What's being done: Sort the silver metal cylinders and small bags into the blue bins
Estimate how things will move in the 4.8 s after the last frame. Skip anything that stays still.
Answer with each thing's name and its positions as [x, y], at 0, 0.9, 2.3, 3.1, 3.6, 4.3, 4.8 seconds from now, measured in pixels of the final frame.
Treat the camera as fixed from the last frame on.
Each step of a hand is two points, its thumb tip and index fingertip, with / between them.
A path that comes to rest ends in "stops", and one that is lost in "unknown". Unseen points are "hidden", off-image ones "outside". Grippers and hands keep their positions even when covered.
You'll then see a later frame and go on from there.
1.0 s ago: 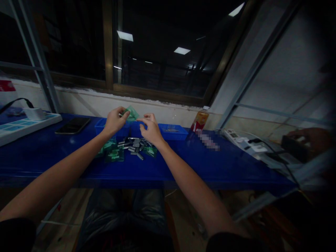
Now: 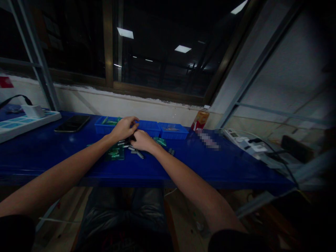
silver metal cylinder: hidden [142, 123] [152, 122] [153, 124] hidden hidden hidden
left hand: [138, 125]/[140, 122] [138, 125]/[141, 120] [134, 129]/[136, 124] [133, 129]/[135, 126] [132, 139]/[133, 136] [134, 127]/[135, 127] [138, 121]/[135, 129]
right hand: [132, 140]/[131, 140] [144, 125]/[143, 123] [153, 122]/[153, 122] [152, 124]/[152, 126] [153, 126]/[155, 128] [136, 128]/[135, 126] [139, 125]/[138, 124]

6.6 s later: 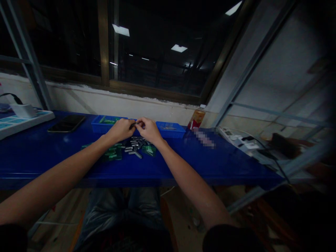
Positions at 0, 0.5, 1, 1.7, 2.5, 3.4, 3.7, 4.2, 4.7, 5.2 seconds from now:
silver metal cylinder: [136, 123] [135, 124] [135, 122] [135, 125] [140, 117] [139, 118] [139, 120] [136, 122] [135, 123] [139, 120]
left hand: [134, 126]/[135, 126] [134, 127]/[135, 128] [134, 125]/[133, 127] [135, 127]/[132, 131] [137, 120]/[136, 123] [136, 119]/[136, 123] [136, 125]/[138, 120] [134, 125]/[134, 125] [135, 126]/[133, 129] [138, 124]/[138, 120]
right hand: [136, 126]/[135, 124] [135, 124]/[136, 124] [137, 124]/[136, 122] [136, 125]/[136, 125] [140, 121]/[139, 116] [139, 122]/[138, 119] [140, 120]/[140, 122] [136, 124]/[137, 123] [136, 124]/[135, 123] [139, 119]/[139, 122]

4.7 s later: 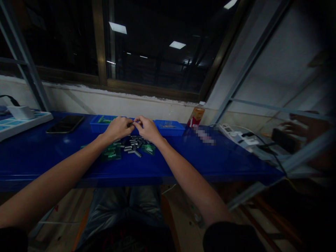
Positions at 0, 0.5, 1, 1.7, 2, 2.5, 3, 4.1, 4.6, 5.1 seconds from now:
silver metal cylinder: [134, 122] [137, 119] [139, 119] [138, 122] [140, 121] [153, 121] hidden hidden hidden hidden
left hand: [133, 125]/[132, 128] [137, 123]/[136, 119] [138, 122]/[139, 121] [139, 123]/[136, 131] [136, 123]/[134, 130] [128, 135]/[129, 134] [127, 136]/[125, 136] [135, 124]/[137, 119] stops
right hand: [134, 123]/[134, 122] [138, 118]/[138, 121] [139, 118]/[141, 125] [140, 122]/[137, 121] [140, 121]/[139, 122] [149, 120]/[150, 122] [146, 124]/[149, 127] [140, 120]/[141, 124] [139, 120]/[141, 125] [139, 120]/[137, 118]

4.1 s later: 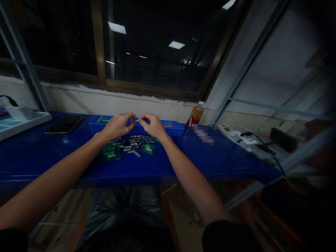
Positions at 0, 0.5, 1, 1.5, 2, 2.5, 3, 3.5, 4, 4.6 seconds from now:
left hand: [134, 124]/[137, 119] [135, 125]/[135, 121] [135, 123]/[136, 119] [134, 124]/[134, 125] [133, 124]/[133, 124] [133, 125]/[132, 125] [135, 123]/[133, 123] [135, 124]/[133, 125] [137, 124]/[135, 119] [134, 123]/[138, 120]
right hand: [139, 120]/[141, 123] [138, 120]/[140, 125] [138, 120]/[136, 118] [134, 120]/[136, 123] [136, 124]/[132, 121] [134, 123]/[133, 122] [135, 118]/[138, 125] [136, 122]/[135, 121] [139, 118]/[140, 123] [138, 123]/[139, 128]

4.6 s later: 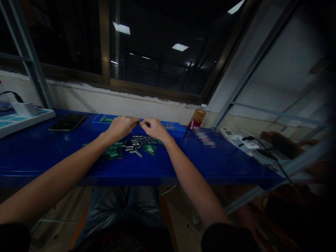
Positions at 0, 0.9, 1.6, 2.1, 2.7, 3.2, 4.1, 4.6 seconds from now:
silver metal cylinder: [141, 121] [139, 124] [140, 122] [140, 120] [137, 121] [136, 122] [137, 123] [152, 121]
left hand: [136, 124]/[140, 121] [135, 126]/[136, 126] [138, 126]/[138, 122] [137, 126]/[138, 124] [136, 125]/[133, 126] [135, 125]/[133, 124] [136, 126]/[135, 126] [135, 138]/[136, 137]
right hand: [140, 123]/[141, 128] [140, 128]/[139, 123] [140, 121]/[140, 128] [140, 121]/[140, 122] [137, 121]/[138, 123] [136, 123]/[137, 124] [137, 125]/[136, 123] [148, 121]/[148, 123]

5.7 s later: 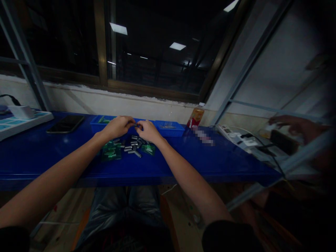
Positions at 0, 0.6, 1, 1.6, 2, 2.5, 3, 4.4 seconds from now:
left hand: [132, 124]/[135, 124] [133, 122]/[137, 124] [134, 121]/[138, 123] [135, 118]/[137, 119] [135, 119]/[134, 126] [135, 120]/[134, 126] [138, 121]/[139, 124] [134, 121]/[132, 128]
right hand: [135, 127]/[135, 127] [135, 127]/[136, 133] [137, 126]/[138, 132] [137, 121]/[136, 127] [136, 122]/[136, 125] [136, 123]/[136, 125] [139, 119]/[139, 124] [135, 126]/[136, 128]

